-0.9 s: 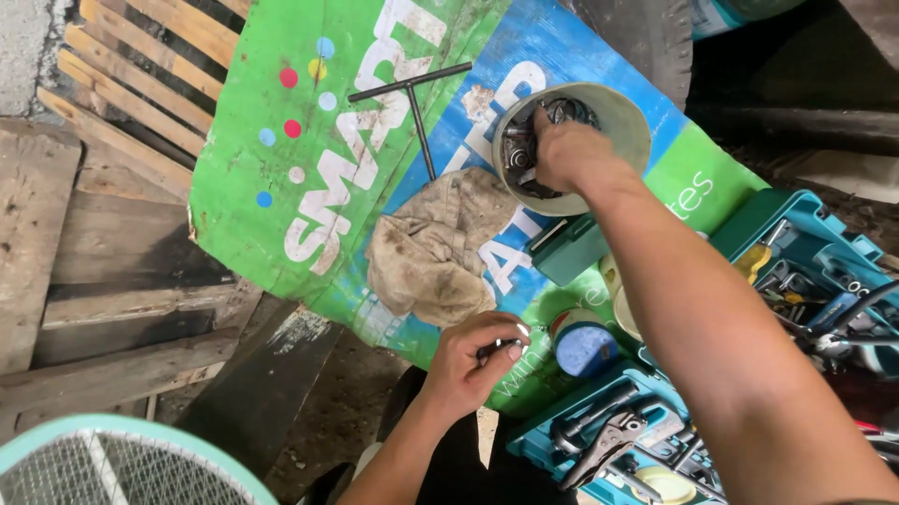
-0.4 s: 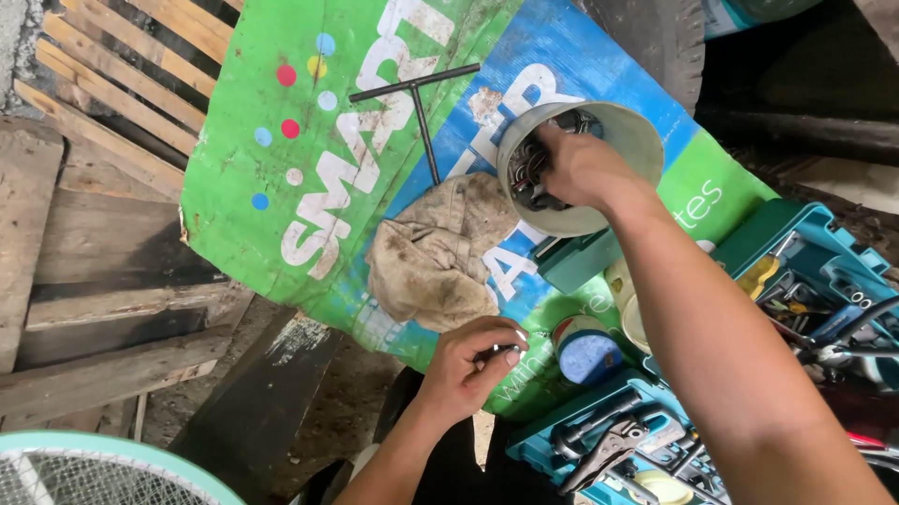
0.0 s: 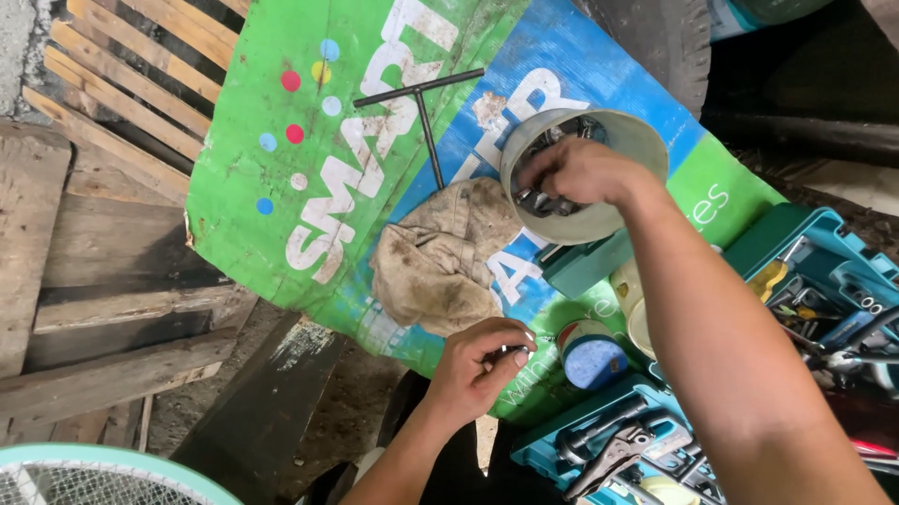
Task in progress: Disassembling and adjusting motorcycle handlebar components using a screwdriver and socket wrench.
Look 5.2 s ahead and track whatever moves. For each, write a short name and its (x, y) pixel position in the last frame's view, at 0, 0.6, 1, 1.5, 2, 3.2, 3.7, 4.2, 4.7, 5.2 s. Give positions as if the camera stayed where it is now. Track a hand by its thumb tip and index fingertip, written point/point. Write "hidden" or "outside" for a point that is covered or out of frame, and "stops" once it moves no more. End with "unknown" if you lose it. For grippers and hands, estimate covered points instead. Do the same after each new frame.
pale plastic tub of metal parts: (583, 175) (585, 178) (585, 178) (581, 180) (536, 202) (552, 204) (555, 198) (550, 191) (539, 193) (539, 193)
chrome handlebar end with bolt: (508, 351) (498, 352) (494, 351) (503, 343) (484, 300) (462, 310) (453, 317) (453, 333) (447, 358) (518, 435)
small dark metal sleeve: hidden hidden hidden hidden hidden hidden hidden hidden (537, 246) (574, 448)
left hand: (524, 354)/(535, 351) (511, 353)/(523, 349) (509, 351)/(521, 347) (519, 342)/(529, 339) (499, 298)/(506, 292) (476, 307)/(484, 299) (475, 324)/(476, 304) (471, 338)/(475, 318) (465, 361)/(476, 345) (538, 442)/(547, 419)
right hand: (553, 184)/(525, 178) (575, 169)/(561, 170) (572, 171)/(550, 163) (565, 188)/(590, 138) (506, 235)/(505, 213) (522, 189)/(528, 198) (508, 182)/(517, 196) (488, 168)/(504, 179) (525, 263)/(522, 238) (574, 459)/(578, 440)

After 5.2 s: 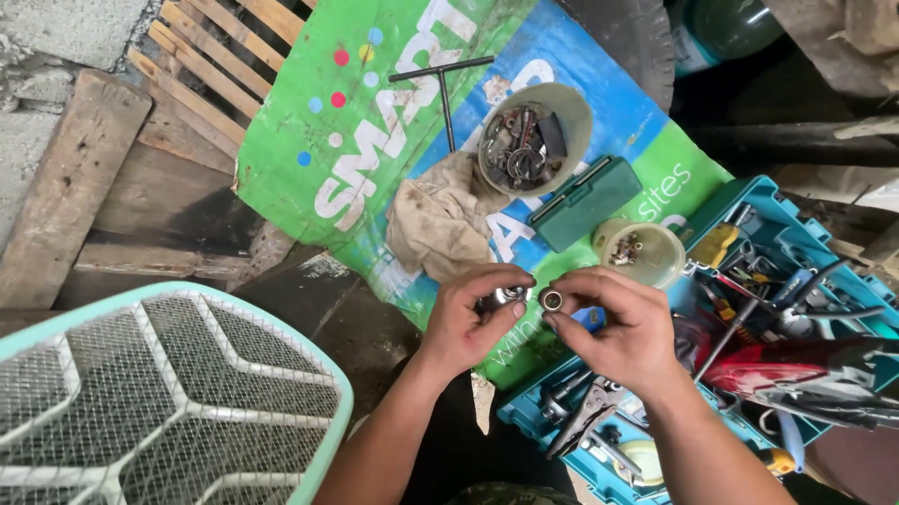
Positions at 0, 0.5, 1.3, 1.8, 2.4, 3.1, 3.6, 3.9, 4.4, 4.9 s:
chrome handlebar end with bolt: (507, 296) (519, 324) (525, 328) (531, 328) (536, 325) (540, 334) (544, 321) (544, 322) (539, 313) (568, 396)
small dark metal sleeve: (551, 299) (549, 324) (543, 330) (546, 328) (552, 326) (548, 331) hidden hidden hidden hidden
left hand: (523, 302)/(530, 281) (535, 329)/(550, 315) (530, 352)/(540, 307) (543, 351)/(551, 305) (549, 349)/(557, 301) (543, 344)/(557, 308) (534, 324)/(553, 302) (533, 328)/(545, 303) (523, 302)/(543, 291) (549, 383)/(568, 378)
right hand: (550, 311)/(554, 289) (547, 330)/(549, 312) (544, 340)/(543, 318) (549, 336)/(548, 320) (554, 335)/(556, 317) (562, 342)/(555, 326) (564, 337)/(575, 308) (546, 342)/(563, 309) (571, 336)/(591, 298) (561, 503)/(551, 488)

